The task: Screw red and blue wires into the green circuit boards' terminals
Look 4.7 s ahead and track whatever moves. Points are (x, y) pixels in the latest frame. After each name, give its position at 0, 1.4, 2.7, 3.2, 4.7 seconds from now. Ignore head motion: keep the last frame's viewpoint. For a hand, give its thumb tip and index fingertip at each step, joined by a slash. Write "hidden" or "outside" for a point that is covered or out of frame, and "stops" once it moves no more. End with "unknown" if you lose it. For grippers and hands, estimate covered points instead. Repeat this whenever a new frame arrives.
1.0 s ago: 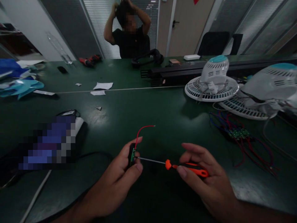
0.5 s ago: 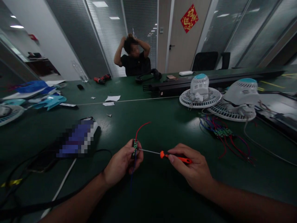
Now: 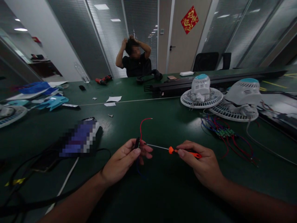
right hand: (177, 150)/(176, 151) (175, 151)/(173, 152) (176, 148)/(177, 139) (177, 144)/(176, 137) (180, 143)/(177, 138)

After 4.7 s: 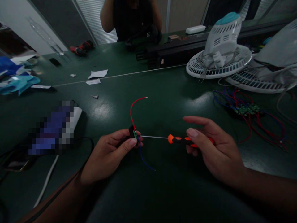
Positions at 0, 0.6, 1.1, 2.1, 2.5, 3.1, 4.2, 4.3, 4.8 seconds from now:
right hand: (189, 130)/(183, 122) (194, 128)/(182, 125) (187, 135)/(186, 120) (193, 125)/(181, 123) (186, 134)/(186, 120) (186, 130)/(182, 122) (184, 137)/(184, 120) (189, 132)/(182, 123) (184, 136)/(185, 120)

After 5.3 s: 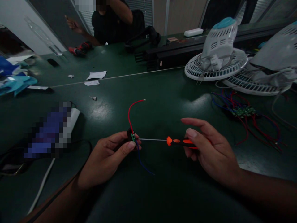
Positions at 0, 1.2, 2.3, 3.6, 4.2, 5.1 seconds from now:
right hand: (187, 129)/(180, 122) (183, 135)/(183, 123) (185, 132)/(181, 124) (183, 137)/(183, 123) (189, 128)/(179, 128) (183, 138)/(182, 123)

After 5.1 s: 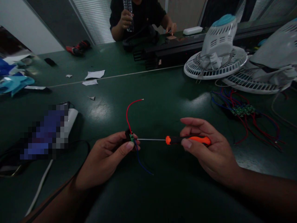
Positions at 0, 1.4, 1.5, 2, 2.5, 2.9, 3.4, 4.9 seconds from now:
right hand: (182, 137)/(181, 122) (182, 132)/(180, 123) (181, 134)/(181, 122) (189, 127)/(178, 125) (181, 135)/(180, 123) (183, 136)/(181, 122) (181, 133)/(178, 124) (180, 136)/(182, 122)

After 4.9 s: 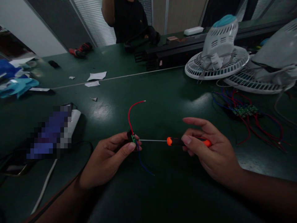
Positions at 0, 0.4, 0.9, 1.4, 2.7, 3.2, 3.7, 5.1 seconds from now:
orange and black screwdriver: (175, 142) (176, 141) (176, 143) (176, 143) (175, 143) (178, 131) (177, 124) (155, 116)
green circuit board with red and blue wires: (133, 138) (132, 138) (132, 137) (132, 138) (132, 138) (130, 106) (134, 105) (138, 106)
left hand: (136, 143)/(140, 140) (136, 144)/(140, 141) (136, 143)/(139, 140) (136, 143)/(141, 140) (135, 143)/(139, 141) (133, 111)/(136, 112) (134, 105)/(138, 102) (135, 106)/(137, 103)
right hand: (181, 137)/(184, 123) (181, 138)/(184, 122) (188, 132)/(180, 124) (181, 133)/(179, 123) (179, 140)/(177, 132) (184, 128)/(179, 127) (186, 123)/(176, 125) (154, 129)/(153, 121)

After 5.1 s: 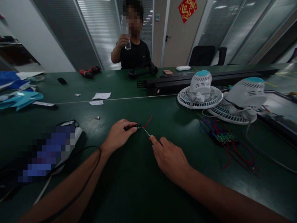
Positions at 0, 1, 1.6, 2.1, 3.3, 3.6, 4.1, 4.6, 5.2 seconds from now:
orange and black screwdriver: (152, 138) (267, 139) (226, 144) (168, 172) (172, 180) (171, 181) (172, 179) (174, 176) (176, 173)
green circuit board with red and blue wires: hidden hidden (213, 142) (144, 161) (135, 153) (137, 156) (138, 157) (140, 157) (140, 158)
left hand: (135, 127)/(137, 125) (158, 156)/(150, 162) (169, 177)/(157, 196) (141, 146)/(149, 157) (138, 140)/(139, 157) (139, 143)/(141, 160) (140, 144)/(141, 162) (142, 143)/(144, 158) (144, 143)/(144, 158)
right hand: (152, 151)/(151, 142) (247, 138)/(245, 131) (210, 146)/(209, 141) (148, 174)/(153, 180) (178, 190)/(172, 171) (177, 193)/(172, 174) (175, 181)/(164, 174) (175, 167)/(169, 174) (178, 172)/(171, 175)

